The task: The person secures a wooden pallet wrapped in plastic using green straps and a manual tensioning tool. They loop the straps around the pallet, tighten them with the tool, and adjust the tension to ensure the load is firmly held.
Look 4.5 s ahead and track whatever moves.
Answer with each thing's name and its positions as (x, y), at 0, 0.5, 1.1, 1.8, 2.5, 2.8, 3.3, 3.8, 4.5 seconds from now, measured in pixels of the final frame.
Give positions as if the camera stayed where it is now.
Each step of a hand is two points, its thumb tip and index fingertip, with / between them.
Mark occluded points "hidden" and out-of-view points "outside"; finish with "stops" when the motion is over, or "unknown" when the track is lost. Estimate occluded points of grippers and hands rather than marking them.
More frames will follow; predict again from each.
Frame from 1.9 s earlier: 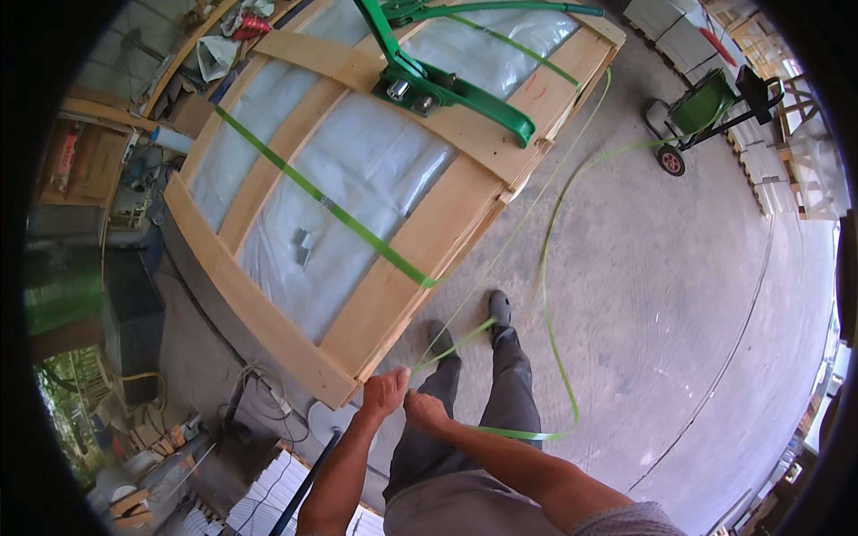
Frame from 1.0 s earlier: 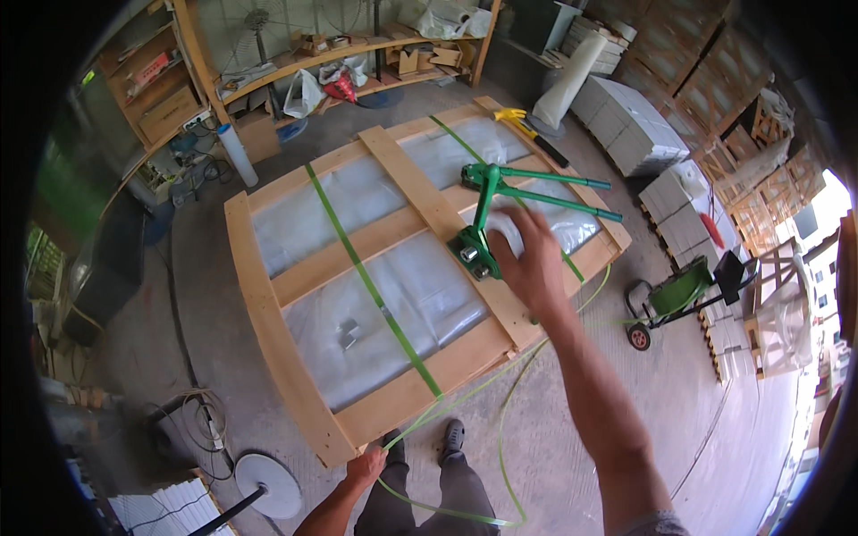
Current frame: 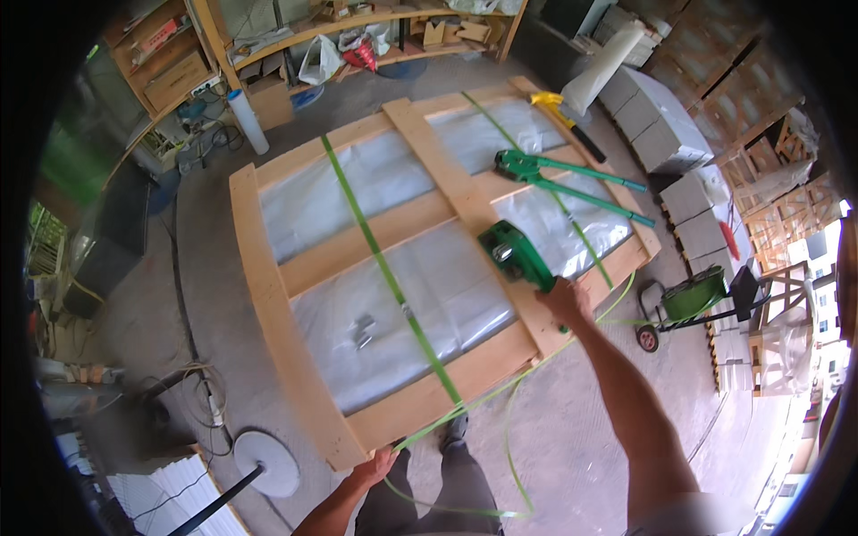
green manual strap tensioner: (523, 263) (529, 309) (431, 455) (407, 455) (402, 445) (399, 445) (394, 442) (399, 452) (397, 458)
long green plastic strap: (442, 508) (428, 510) (403, 515) (385, 505) (383, 501) (379, 506) (367, 514) (384, 512) (389, 526)
right hand: (537, 293)/(553, 291) (526, 365)/(529, 371) (430, 482)/(428, 487) (403, 483)/(404, 488) (399, 473)/(396, 481) (397, 471)/(391, 480) (394, 470)/(389, 479) (405, 480)/(396, 489) (429, 478)/(420, 483)

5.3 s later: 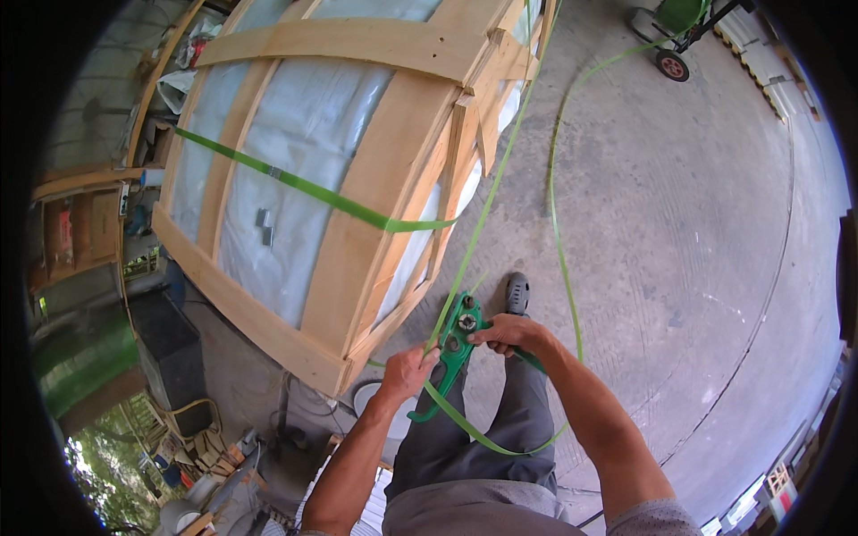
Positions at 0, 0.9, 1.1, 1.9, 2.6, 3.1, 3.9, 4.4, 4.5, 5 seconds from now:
green manual strap tensioner: (460, 336) (462, 319) (459, 321) (415, 337) (407, 337) (406, 335) (407, 324) (405, 323) (407, 321) (401, 327)
long green plastic strap: (469, 429) (474, 458) (460, 470) (444, 463) (446, 460) (452, 461) (447, 460) (444, 456) (444, 454) (445, 426)
left hand: (437, 352)/(437, 341) (457, 376)/(476, 380) (448, 384)/(462, 387) (401, 399)/(397, 403) (383, 387)/(382, 393) (402, 388)/(403, 389) (397, 391)/(397, 392) (399, 392)/(397, 393) (400, 392)/(398, 392) (397, 376)/(381, 370)
right hand: (470, 337)/(492, 342) (466, 328)/(479, 332) (463, 332)/(475, 331) (416, 351)/(429, 341) (409, 353)/(425, 344) (410, 354)/(423, 345) (406, 342)/(418, 335) (402, 343)/(415, 332) stops

